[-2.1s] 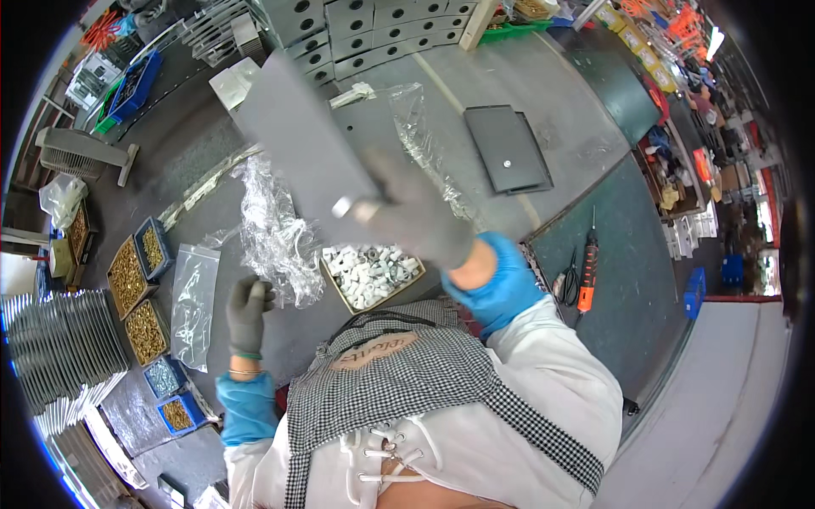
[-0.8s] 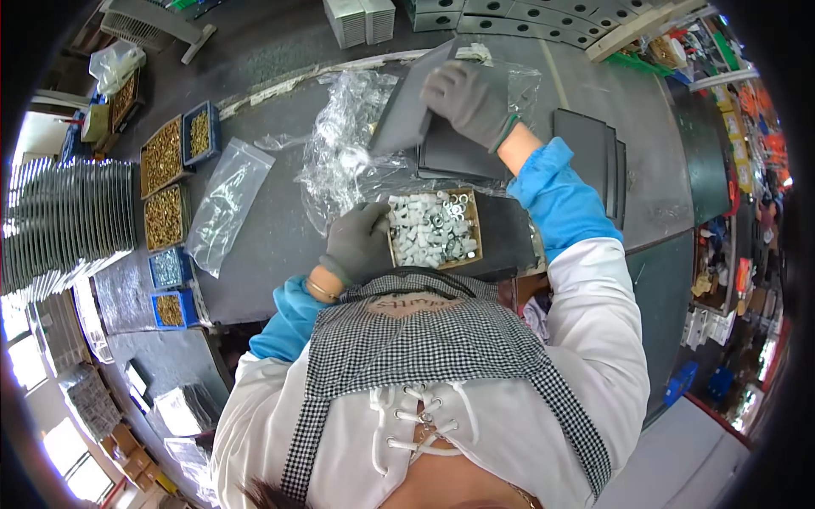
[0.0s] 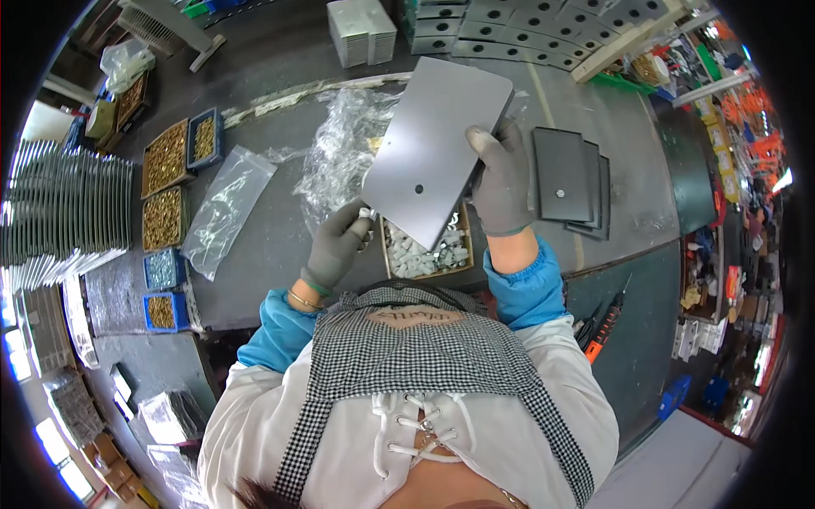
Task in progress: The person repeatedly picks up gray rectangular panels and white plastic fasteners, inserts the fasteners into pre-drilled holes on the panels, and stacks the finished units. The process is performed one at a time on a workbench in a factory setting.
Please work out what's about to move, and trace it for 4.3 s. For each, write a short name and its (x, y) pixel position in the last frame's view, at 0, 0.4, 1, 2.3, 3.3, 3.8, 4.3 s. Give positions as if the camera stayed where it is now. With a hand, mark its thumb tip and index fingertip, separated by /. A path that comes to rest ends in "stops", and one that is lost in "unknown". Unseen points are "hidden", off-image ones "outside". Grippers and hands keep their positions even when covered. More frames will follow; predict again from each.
gray rectangular panel: (436, 150) (374, 185) (378, 193) (353, 195) (355, 186) (356, 187) (364, 177)
white plastic fastener: (365, 214) hidden hidden (355, 234) hidden hidden hidden
left hand: (365, 222)/(368, 205) (331, 232)/(337, 223) (367, 230)/(367, 231) (358, 246)/(355, 235) (365, 239)/(360, 228) (365, 237)/(364, 230) (357, 236)/(365, 231)
right hand: (476, 131)/(471, 115) (385, 157)/(387, 150) (377, 193)/(375, 177) (454, 224)/(455, 212) (377, 240)/(379, 236) (370, 228)/(362, 229) (378, 227)/(367, 219)

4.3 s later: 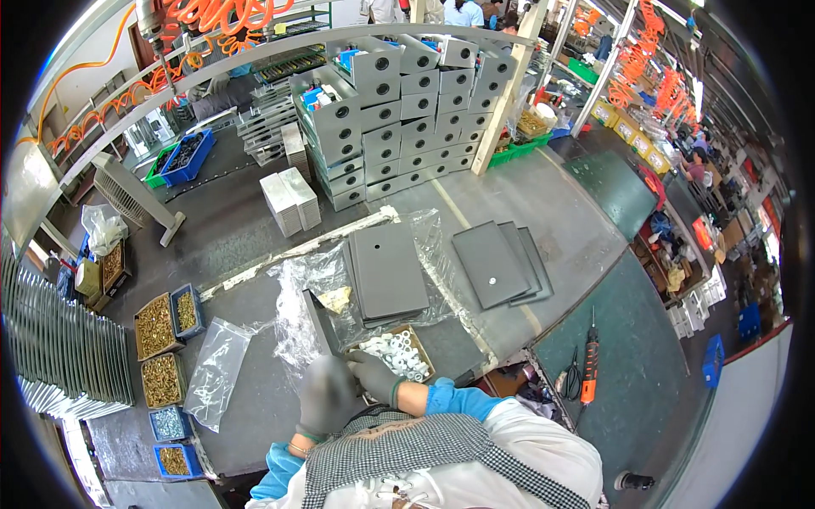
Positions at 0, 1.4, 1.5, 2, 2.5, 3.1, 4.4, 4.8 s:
gray rectangular panel: (322, 328) (329, 344) (328, 344) (331, 344) (330, 345) (330, 343) (327, 346) (334, 344)
right hand: (347, 366)/(337, 362) (341, 362)/(353, 381) (343, 364)/(347, 369) (342, 364)/(340, 358) (341, 363)/(340, 354) stops

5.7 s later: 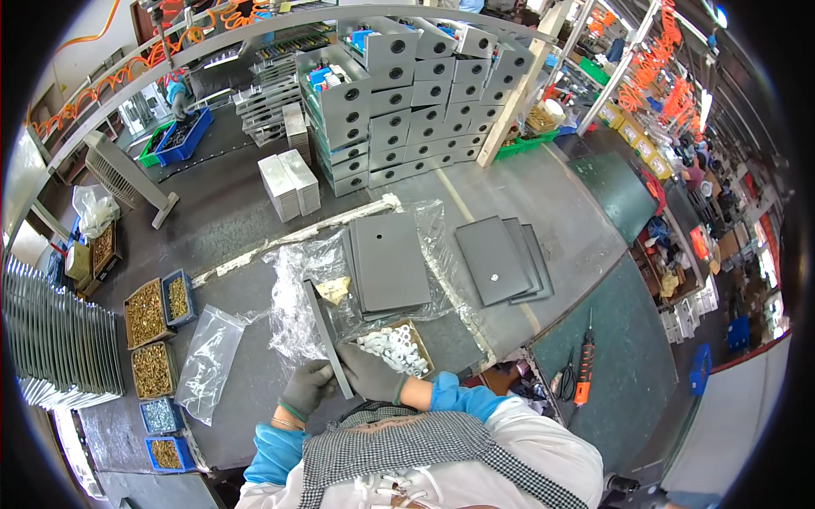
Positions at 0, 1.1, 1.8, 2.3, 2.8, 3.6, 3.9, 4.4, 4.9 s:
gray rectangular panel: (329, 337) (328, 337) (327, 342) (318, 344) (329, 341) (490, 232) (504, 256) (471, 252) (471, 252)
gray rectangular panel: (390, 260) (390, 260) (390, 260) (390, 260) (390, 260) (390, 260) (390, 260) (385, 261) (352, 255)
left hand: (332, 365)/(341, 367) (331, 365)/(340, 372) (330, 369)/(336, 368) (326, 371)/(330, 365) (331, 365)/(338, 366) (323, 351)/(323, 346) (339, 339)/(334, 333) (372, 316)/(355, 295) (306, 297)/(316, 294)
right hand: (336, 364)/(332, 344) (333, 370)/(329, 335) (333, 359)/(331, 339) (329, 362)/(326, 342) (335, 352)/(337, 333) (488, 263)/(487, 237) (487, 275)/(487, 266) (411, 276)/(413, 269) (385, 296)/(377, 280)

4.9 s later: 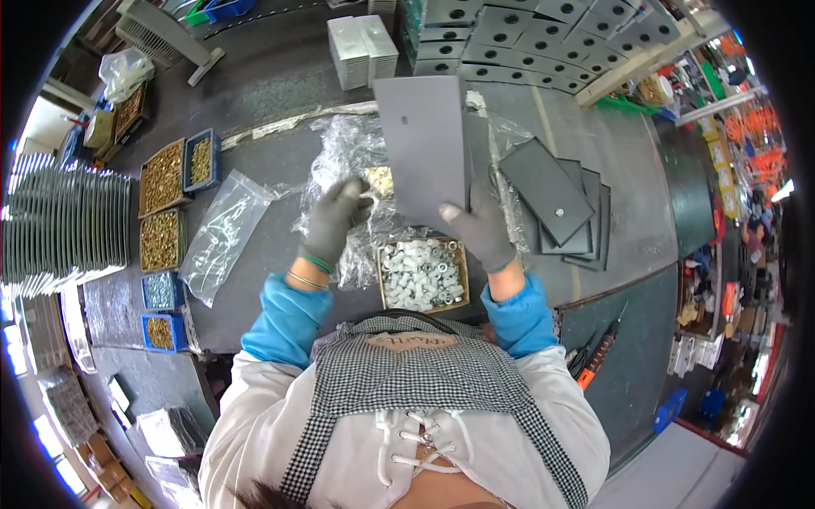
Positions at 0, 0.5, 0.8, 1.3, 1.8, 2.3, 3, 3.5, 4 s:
gray rectangular panel: (425, 150) (381, 234) (389, 199) (476, 203) (370, 212) (322, 238) (323, 265) (338, 241) (326, 236)
white plastic fastener: hidden hidden hidden hidden (380, 242) (322, 275) (332, 285) (352, 277) hidden
left hand: (354, 183)/(365, 180) (350, 229)/(365, 224) (375, 203)/(385, 203) (406, 263)/(415, 253) (370, 246)/(375, 242) (322, 266)/(338, 266) (330, 289)/(329, 294) (353, 283)/(346, 281) (346, 280)/(338, 274)
right hand: (448, 209)/(444, 187) (450, 198)/(443, 171) (412, 252)/(414, 223) (484, 240)/(482, 224) (390, 272)/(387, 246) (339, 317)/(332, 262) (444, 252)/(450, 246) (440, 252)/(445, 245) (350, 273)/(348, 273)

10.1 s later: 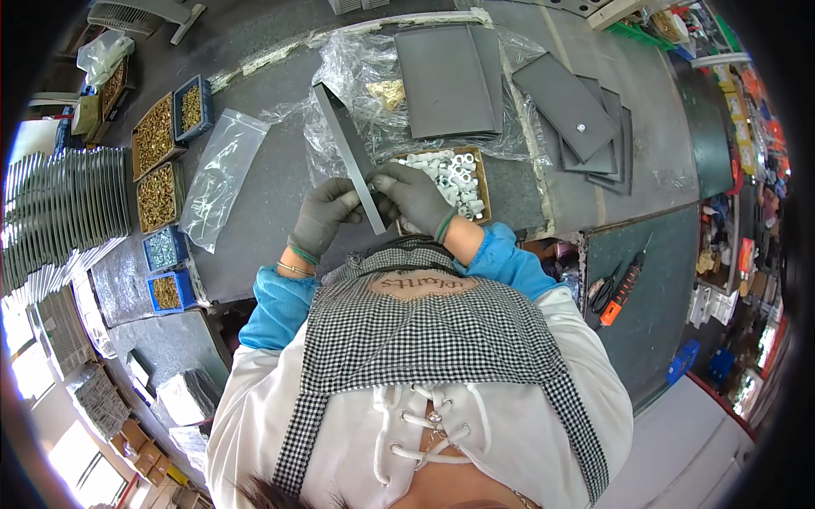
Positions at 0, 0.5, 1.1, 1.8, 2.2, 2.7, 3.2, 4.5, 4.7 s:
right hand: (378, 183)/(367, 183) (375, 196)/(365, 176) (373, 197)/(364, 179) (374, 198)/(362, 180) (374, 188)/(371, 184) (375, 195)/(363, 178) stops

